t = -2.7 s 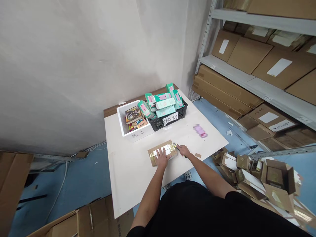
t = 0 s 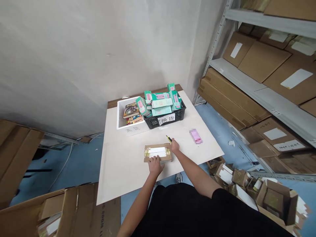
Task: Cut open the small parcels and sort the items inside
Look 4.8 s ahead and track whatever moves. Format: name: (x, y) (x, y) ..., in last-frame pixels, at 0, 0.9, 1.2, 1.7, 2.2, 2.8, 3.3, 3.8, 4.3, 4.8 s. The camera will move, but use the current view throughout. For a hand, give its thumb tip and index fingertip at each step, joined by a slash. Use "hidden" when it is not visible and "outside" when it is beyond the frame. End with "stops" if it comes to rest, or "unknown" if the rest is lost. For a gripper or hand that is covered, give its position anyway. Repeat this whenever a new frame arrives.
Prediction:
small cardboard parcel: (158, 153) (158, 151) (158, 151) (159, 150) (160, 150) (141, 151) (126, 155) (129, 154) (139, 157) (140, 155)
black and yellow utility knife: (170, 140) (175, 151) (177, 155) (174, 148) (170, 146) (150, 154) (134, 157) (142, 156) (138, 147) (146, 161)
left hand: (163, 164)/(158, 155) (164, 158)/(160, 150) (164, 158)/(160, 150) (152, 151)/(149, 146) (148, 166)/(151, 156) (135, 164)/(137, 156) (117, 157)/(117, 149) (124, 163)/(125, 147) (138, 166)/(135, 150) (139, 164)/(135, 149)
right hand: (168, 145)/(170, 142) (173, 149)/(176, 156) (174, 154)/(178, 159) (168, 151)/(173, 151) (169, 142)/(169, 144) (148, 149)/(149, 152) (131, 151)/(133, 153) (138, 156)/(140, 152) (135, 150)/(136, 144) (143, 166)/(143, 159)

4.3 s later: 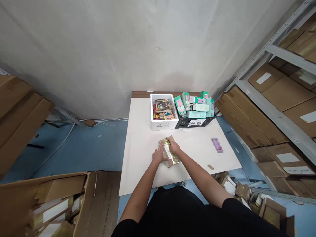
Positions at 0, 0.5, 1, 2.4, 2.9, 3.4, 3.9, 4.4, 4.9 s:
small cardboard parcel: (169, 151) (170, 150) (172, 150) (169, 151) (169, 151) (170, 150) (176, 152) (172, 154) (173, 152)
black and yellow utility knife: (170, 142) (176, 157) (189, 156) (186, 152) (187, 157) (183, 154) (188, 156) (188, 144) (190, 154)
left hand: (168, 160)/(164, 144) (169, 158)/(164, 143) (172, 157)/(166, 144) (174, 158)/(171, 149) (174, 158)/(171, 149) (164, 150)/(162, 144) (171, 155)/(178, 150) (174, 162)/(173, 154) (180, 160)/(178, 150)
right hand: (167, 145)/(167, 139) (175, 161)/(173, 154) (184, 157)/(190, 152) (184, 151)/(186, 157) (186, 155)/(189, 161) (178, 151)/(181, 154) (183, 157)/(188, 158) (183, 146)/(188, 146) (189, 152)/(190, 157)

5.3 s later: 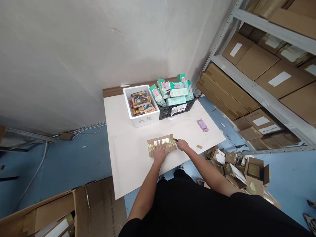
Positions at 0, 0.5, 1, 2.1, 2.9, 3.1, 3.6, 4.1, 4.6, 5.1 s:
small cardboard parcel: (162, 145) (162, 145) (160, 142) (168, 146) (170, 145) (169, 144) (168, 146) (153, 147) stops
black and yellow utility knife: (177, 141) (178, 146) (191, 151) (187, 136) stops
green and pink product box: hidden hidden hidden hidden (171, 145) (171, 145) (171, 145) (171, 145) (155, 145) (155, 143)
left hand: (169, 150)/(166, 142) (169, 150)/(166, 142) (170, 143)/(164, 137) (162, 144)/(162, 149) (161, 150)/(162, 143) (168, 151)/(168, 148) (169, 164)/(169, 159) (151, 162)/(151, 162) stops
right hand: (176, 142)/(177, 144) (177, 148)/(179, 149) (189, 145)/(190, 148) (173, 139)/(176, 131) (179, 142)/(175, 135) (176, 143)/(171, 139) (173, 141)/(173, 130) (159, 141)/(158, 131) (155, 160)/(148, 146) (155, 156)/(149, 146)

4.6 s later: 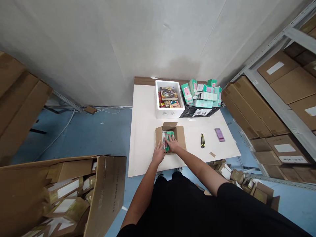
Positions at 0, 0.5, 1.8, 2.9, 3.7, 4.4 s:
small cardboard parcel: (169, 140) (170, 139) (169, 139) (152, 138) stops
green and pink product box: (170, 139) (170, 137) (168, 136) (181, 139) (182, 143) (182, 142)
left hand: (166, 154)/(166, 154) (166, 153)/(167, 153) (166, 154)/(166, 153) (147, 149)/(149, 146) (183, 142)/(184, 135) (181, 145)/(183, 134)
right hand: (168, 152)/(164, 138) (170, 149)/(166, 138) (165, 138)/(167, 128) (185, 143)/(182, 131) (182, 134)/(183, 130) (187, 142)/(186, 136)

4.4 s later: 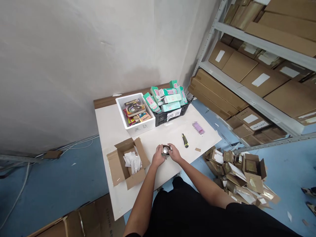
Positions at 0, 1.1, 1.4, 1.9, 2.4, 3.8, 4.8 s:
green and pink product box: (165, 152) (168, 149) (168, 145) (178, 143) (189, 140) (189, 140) (176, 136)
cream bottle with silver lid: (165, 150) (167, 147) (168, 143) (185, 126) (184, 127) (185, 122) (198, 130)
left hand: (164, 156)/(163, 144) (169, 151)/(165, 144) (169, 149)/(164, 142) (178, 141)/(165, 129) (186, 124)/(170, 113) (189, 120)/(170, 110) (181, 136)/(176, 129)
right hand: (170, 151)/(167, 144) (168, 151)/(168, 145) (169, 146)/(169, 141) (183, 125)/(183, 119) (191, 135)/(182, 118) (186, 134)/(187, 115) (198, 128)/(199, 123)

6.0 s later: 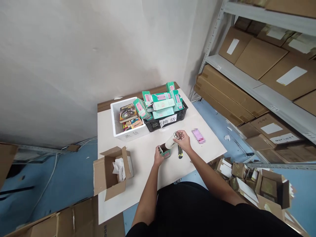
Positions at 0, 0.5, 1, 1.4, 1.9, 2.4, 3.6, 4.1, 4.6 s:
green and pink product box: (164, 151) (162, 155) (164, 156) (166, 155) (164, 155) (163, 153) (190, 86) (170, 71) (158, 86)
cream bottle with silver lid: (173, 140) (166, 151) (165, 153) (165, 154) hidden hidden hidden hidden hidden
left hand: (167, 154)/(161, 144) (167, 158)/(161, 149) (167, 159)/(162, 150) (163, 155)/(161, 150) (165, 158)/(164, 152) (164, 156)/(160, 152) (187, 92)/(177, 86) (167, 76)/(155, 68) unknown
right hand: (173, 139)/(176, 133) (166, 153)/(164, 146) (166, 157)/(163, 148) (168, 153)/(168, 144) (167, 159)/(165, 153) (165, 156)/(167, 150) (189, 94)/(188, 89) (170, 77)/(167, 71) (160, 89)/(156, 86)

